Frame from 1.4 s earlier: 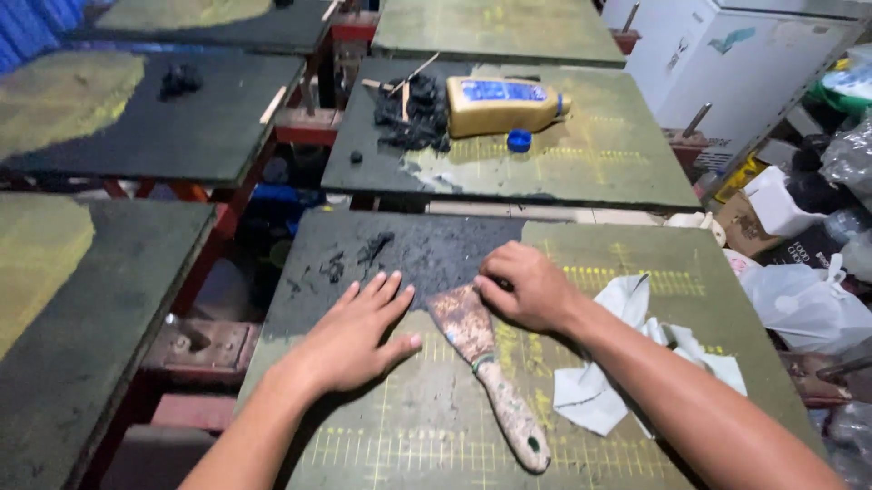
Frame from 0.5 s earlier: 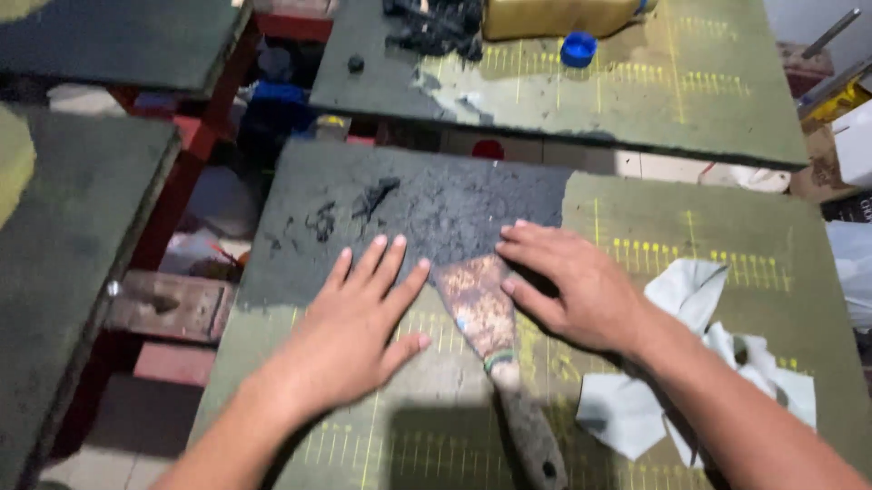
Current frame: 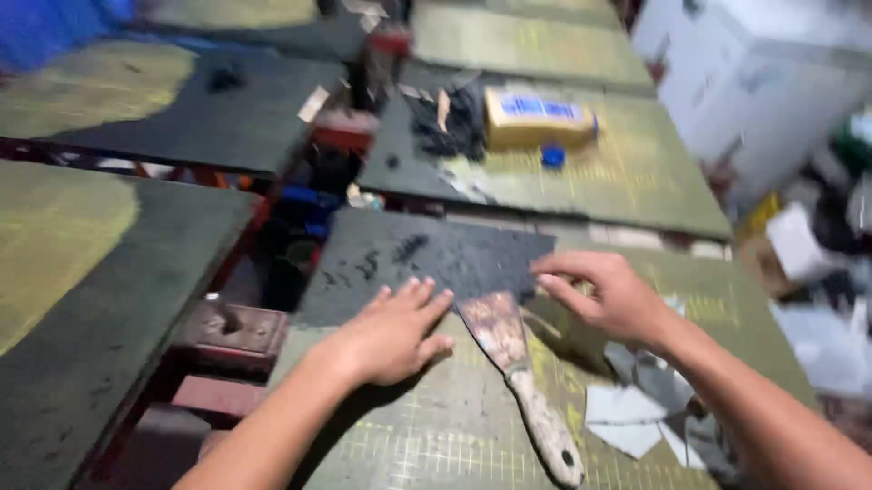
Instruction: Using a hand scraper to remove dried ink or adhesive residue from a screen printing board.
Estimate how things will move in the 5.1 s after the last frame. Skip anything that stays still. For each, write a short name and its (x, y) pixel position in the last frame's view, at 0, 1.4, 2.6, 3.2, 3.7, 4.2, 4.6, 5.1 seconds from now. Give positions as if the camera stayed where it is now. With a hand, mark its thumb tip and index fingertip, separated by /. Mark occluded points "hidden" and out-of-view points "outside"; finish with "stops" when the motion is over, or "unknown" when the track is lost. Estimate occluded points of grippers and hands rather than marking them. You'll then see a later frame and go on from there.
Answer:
rusty hand scraper with paint-stained handle: (518, 377) (561, 373) (504, 390) (491, 398) (498, 391) (493, 407) (486, 404) (497, 414)
left hand: (446, 333)/(447, 283) (468, 322)/(477, 313) (472, 321)/(467, 326) (473, 317)/(460, 320) (485, 298)/(475, 299) (501, 329)/(507, 270) (497, 324)/(505, 272) (497, 316)/(506, 274)
right hand: (542, 271)/(531, 268) (557, 420)/(551, 388) (472, 414)/(490, 375) (467, 413)/(471, 382) (470, 407)/(477, 373) (480, 407)/(481, 392) (470, 421)/(484, 405) (475, 432)/(477, 402)

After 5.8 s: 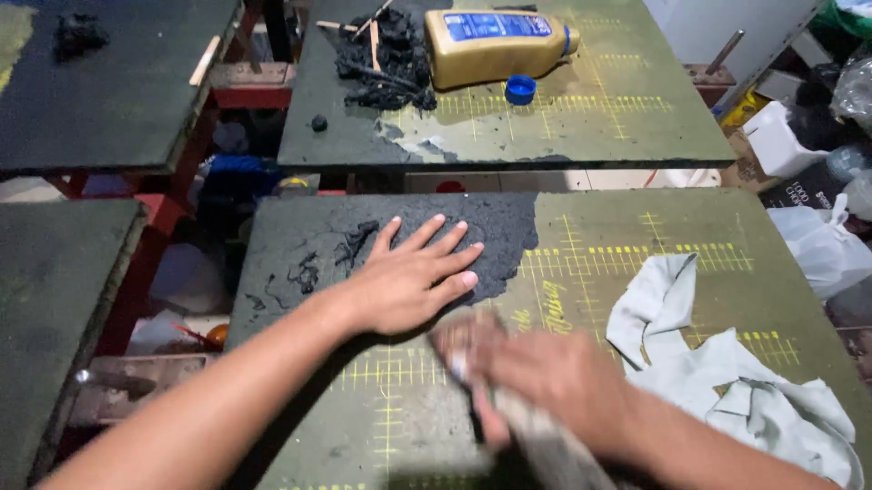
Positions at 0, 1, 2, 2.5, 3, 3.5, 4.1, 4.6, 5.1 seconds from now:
rusty hand scraper with paint-stained handle: (501, 395) (498, 386) (538, 429) (538, 426) (500, 412) (534, 408) (545, 383) (511, 452) (470, 450)
left hand: (470, 279)/(481, 247) (472, 300)/(484, 241) (475, 314)/(482, 240) (453, 274)/(466, 240) (438, 315)/(459, 264) (462, 292)/(467, 246) (453, 321)/(459, 259) (448, 310)/(461, 261) (450, 298)/(464, 273)
right hand: (479, 394)/(474, 370) (470, 376)/(462, 349) (520, 457)/(517, 415) (533, 397)/(498, 380) (486, 388)/(471, 373) (534, 379)/(492, 358) (534, 374)/(510, 339) (499, 436)/(459, 398) (465, 419)/(429, 393)

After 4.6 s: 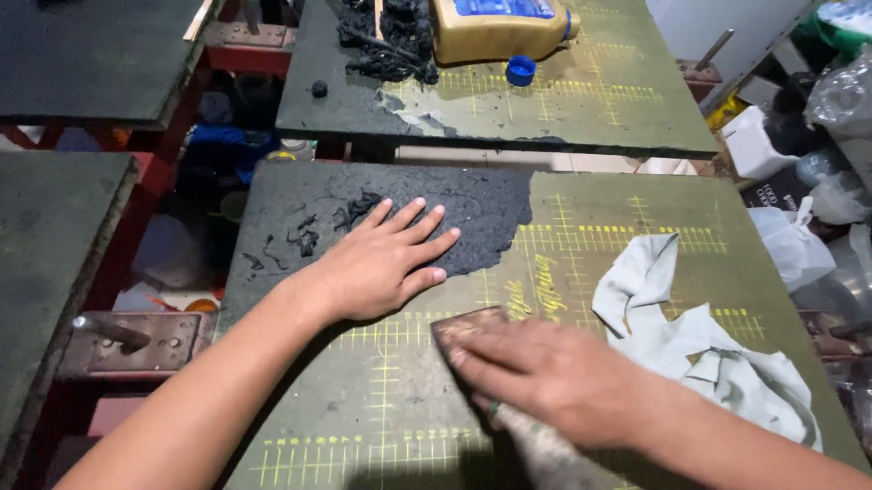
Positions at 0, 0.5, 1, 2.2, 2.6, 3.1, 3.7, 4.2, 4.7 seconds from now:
rusty hand scraper with paint-stained handle: (504, 403) (467, 400) (489, 353) (449, 356) (452, 345) (447, 356) (406, 400) (396, 405) (393, 409)
left hand: (444, 277)/(457, 232) (449, 263)/(461, 243) (445, 282)/(431, 286) (402, 257)/(398, 262) (400, 252)/(397, 263) (365, 250)/(380, 238) (352, 267)/(379, 259) (351, 269)/(378, 264) (328, 266)/(363, 260)
right hand: (493, 389)/(456, 355) (463, 371)/(428, 349) (486, 321)/(449, 306) (442, 340)/(409, 320) (438, 324)/(405, 308) (435, 343)/(408, 317) (390, 400)/(360, 357) (376, 379)/(341, 363) (373, 371)/(335, 347)

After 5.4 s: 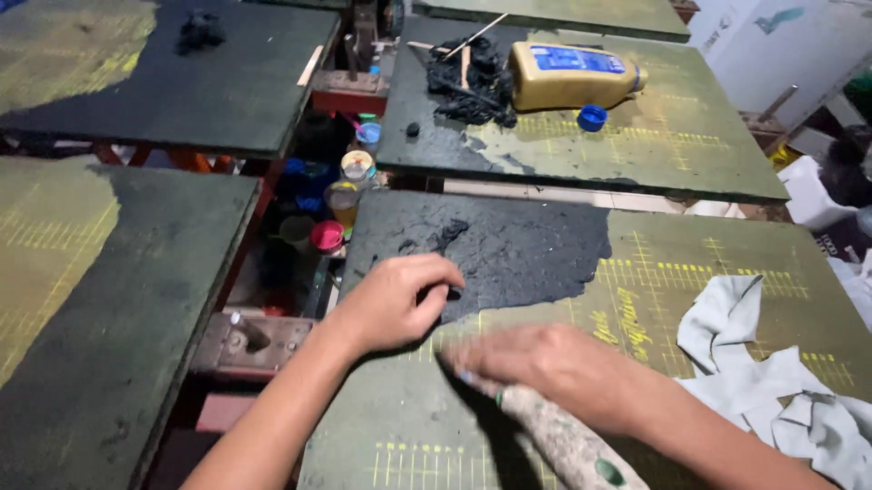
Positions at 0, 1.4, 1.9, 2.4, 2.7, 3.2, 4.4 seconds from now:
rusty hand scraper with paint-stained handle: (507, 396) (582, 408) (575, 408) (571, 413) (572, 418) (574, 424) (439, 446)
left hand: (439, 292)/(459, 293) (424, 267)/(420, 252) (350, 273)/(350, 279) (397, 267)/(394, 275) (444, 249)/(453, 233) (461, 248)/(442, 222) (350, 331)/(384, 310)
right hand: (492, 386)/(461, 368) (608, 385)/(537, 364) (581, 390)/(535, 366) (569, 390)/(528, 364) (562, 392)/(529, 365) (563, 407)/(520, 371) (425, 422)/(397, 391)

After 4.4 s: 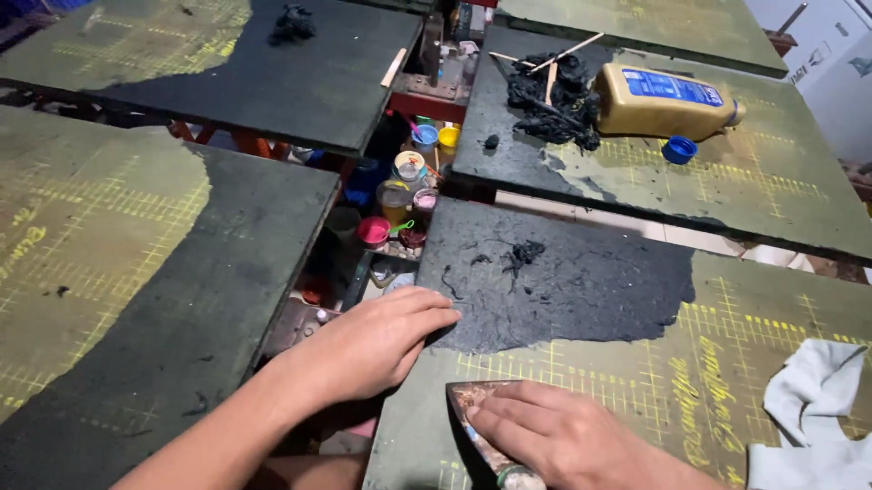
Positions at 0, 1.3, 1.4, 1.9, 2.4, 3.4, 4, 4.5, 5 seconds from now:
rusty hand scraper with paint-stained handle: (510, 471) (546, 448) (554, 448) (545, 451) (537, 450) (532, 456) (542, 429) (529, 421) (529, 425)
left hand: (420, 335)/(454, 318) (451, 352)/(477, 321) (452, 348)/(475, 320) (471, 380)/(483, 330) (456, 349)/(474, 319) (452, 347)/(474, 326) (454, 352)/(473, 330) (444, 350)/(472, 330) (452, 354)/(469, 332)
right hand: (497, 444)/(467, 406) (541, 422)/(496, 395) (544, 428)/(495, 400) (536, 417)/(497, 387) (531, 412)/(484, 394) (523, 426)/(489, 392) (535, 403)/(489, 382) (521, 392)/(481, 365) (531, 416)/(492, 379)

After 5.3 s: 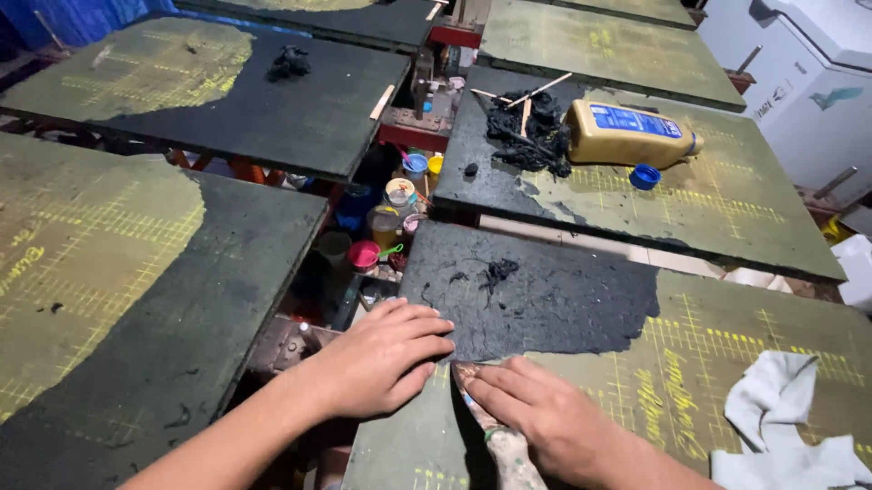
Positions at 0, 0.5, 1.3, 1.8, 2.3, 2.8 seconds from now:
rusty hand scraper with paint-stained handle: (500, 433) (512, 428) (495, 434) (463, 443) (475, 438) (493, 433)
left hand: (433, 369)/(453, 349) (432, 369)/(452, 348) (429, 367)/(453, 343) (399, 351)/(442, 330) (400, 358)/(442, 330) (401, 360)/(440, 330)
right hand: (500, 417)/(468, 382) (501, 414)/(473, 380) (491, 413)/(468, 380) (474, 417)/(436, 385) (472, 428)/(447, 388) (480, 418)/(454, 379)

